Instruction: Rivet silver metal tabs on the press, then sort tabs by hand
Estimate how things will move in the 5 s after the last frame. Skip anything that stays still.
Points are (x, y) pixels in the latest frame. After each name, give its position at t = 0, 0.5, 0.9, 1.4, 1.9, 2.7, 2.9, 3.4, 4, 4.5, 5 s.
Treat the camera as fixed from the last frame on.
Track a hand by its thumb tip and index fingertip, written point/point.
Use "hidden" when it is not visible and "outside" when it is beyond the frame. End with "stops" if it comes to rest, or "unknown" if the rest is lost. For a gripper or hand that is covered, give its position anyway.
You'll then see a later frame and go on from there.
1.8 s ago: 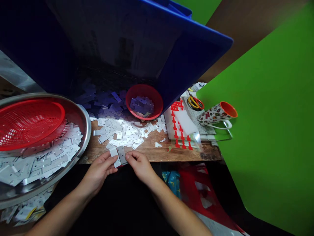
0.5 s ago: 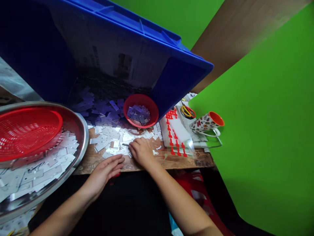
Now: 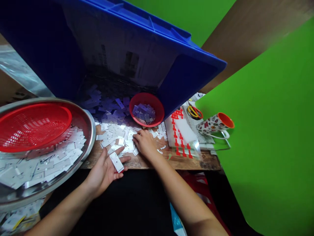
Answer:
silver metal tab: hidden (126, 153) (123, 155) (128, 164) hidden hidden hidden hidden hidden hidden hidden
left hand: (108, 146)/(124, 148) (115, 149)/(124, 149) (126, 155)/(125, 152) (115, 150)/(127, 154) (113, 148)/(130, 154) (122, 162)/(122, 159) (124, 162)/(124, 160) (111, 149)/(124, 150) (110, 149)/(126, 152) (117, 158)/(119, 155) (123, 155)/(125, 150)
right hand: (134, 139)/(133, 136) (129, 151)/(127, 156) (126, 155)/(126, 162) (132, 162)/(130, 167) (133, 162)/(129, 162) (133, 145)/(131, 143) (134, 142)/(134, 141) (131, 150)/(128, 149) (122, 161)/(122, 150) (140, 140)/(140, 137) (136, 148)/(133, 153)

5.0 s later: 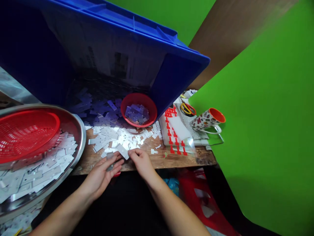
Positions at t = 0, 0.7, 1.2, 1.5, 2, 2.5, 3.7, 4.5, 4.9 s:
stack of silver metal tabs: (110, 164) (105, 164) (101, 171) (105, 166) (105, 166) (105, 171) (121, 170) (112, 170) (111, 163)
left hand: (117, 157)/(118, 153) (109, 159)/(111, 154) (107, 158)/(107, 158) (112, 160)/(112, 155) (107, 159)/(109, 155) (113, 162)/(115, 160) (120, 174)/(130, 165) (120, 168)/(123, 164) (123, 161)/(122, 156)
right hand: (129, 150)/(127, 155) (132, 149)/(129, 147) (125, 149)/(125, 148) (123, 151)/(121, 158) (139, 151)/(136, 149) (129, 155)/(134, 140) (139, 151)/(139, 150) (135, 156)/(134, 151) (133, 155)/(131, 155)

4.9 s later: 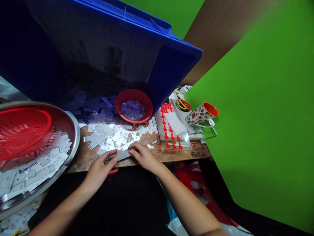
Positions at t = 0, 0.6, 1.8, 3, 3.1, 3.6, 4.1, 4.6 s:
left hand: (119, 157)/(118, 152) (112, 152)/(113, 160) unknown
right hand: (130, 151)/(128, 150) (126, 152)/(124, 159) (132, 145)/(128, 143) (145, 149)/(141, 146) (141, 150)/(138, 146) (132, 135)/(130, 137) (130, 133)/(129, 132) (132, 140)/(131, 144)

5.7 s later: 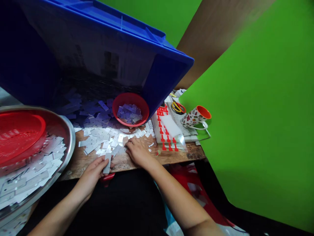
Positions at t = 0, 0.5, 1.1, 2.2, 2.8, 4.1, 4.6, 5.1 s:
silver metal tab: (107, 163) (112, 160) (109, 162) (105, 159) (107, 159) hidden hidden hidden
silver metal tab: hidden (120, 156) (115, 159) (116, 156) (117, 157) (135, 118) hidden hidden
small bunch of silver metal tabs: hidden hidden hidden hidden hidden hidden (104, 154) (107, 159)
left hand: (112, 158)/(113, 158) (115, 160)/(116, 153) (104, 153)/(112, 154) (94, 149)/(111, 147) (94, 151)/(113, 148) (106, 160)/(103, 153) (104, 159)/(103, 154) (110, 164)/(107, 155)
right hand: (127, 151)/(126, 147) (122, 159)/(124, 155) (121, 160)/(118, 157) (118, 158)/(116, 157) (121, 158)/(116, 157) (136, 124)/(134, 120) (119, 153)/(117, 151) (115, 158)/(116, 165)

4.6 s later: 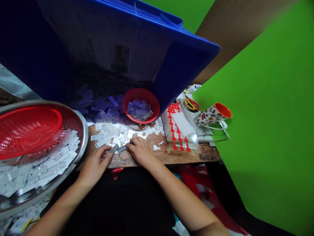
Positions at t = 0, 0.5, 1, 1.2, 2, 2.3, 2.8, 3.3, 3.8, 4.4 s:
small bunch of silver metal tabs: (114, 149) (117, 155) (118, 156) (119, 157) (111, 159) (104, 161) (92, 173) (95, 171) (95, 169) (93, 170)
left hand: (114, 154)/(113, 149) (120, 160)/(117, 150) (120, 163)/(120, 152) (118, 165)/(120, 152) (107, 154)/(114, 153) (97, 148)/(113, 149) (95, 160)/(102, 158) (103, 162)/(107, 155) (101, 161)/(104, 156) (107, 166)/(108, 161)
right hand: (129, 149)/(127, 147) (125, 154)/(126, 160) (123, 163)/(119, 161) (124, 164)/(118, 160) (129, 150)/(128, 149) (131, 149)/(127, 153) (116, 155)/(117, 151) (120, 151)/(119, 156) (118, 156)/(117, 154) (120, 153)/(119, 149)

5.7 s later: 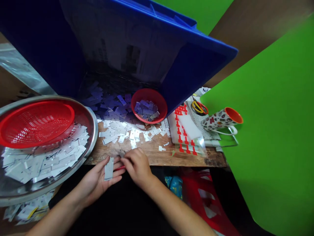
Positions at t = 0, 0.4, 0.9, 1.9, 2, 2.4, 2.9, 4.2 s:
small bunch of silver metal tabs: (109, 168) (112, 164) (113, 163) (113, 165) (113, 163) (115, 154) hidden (108, 153)
silver metal tab: (121, 154) (120, 159) (122, 158) (115, 154) (87, 155) hidden hidden hidden
left hand: (113, 161)/(120, 160) (109, 151)/(123, 152) (110, 150)/(123, 150) (110, 154)/(119, 150) (107, 155)/(114, 148) (120, 153)/(126, 147) (119, 157)/(120, 152) (109, 149)/(113, 144)
right hand: (123, 155)/(123, 155) (128, 164)/(126, 164) (127, 158)/(124, 165) (116, 154)/(112, 158) (100, 154)/(96, 157) (123, 157)/(122, 160) (123, 135)/(124, 131) (123, 146)/(122, 147)

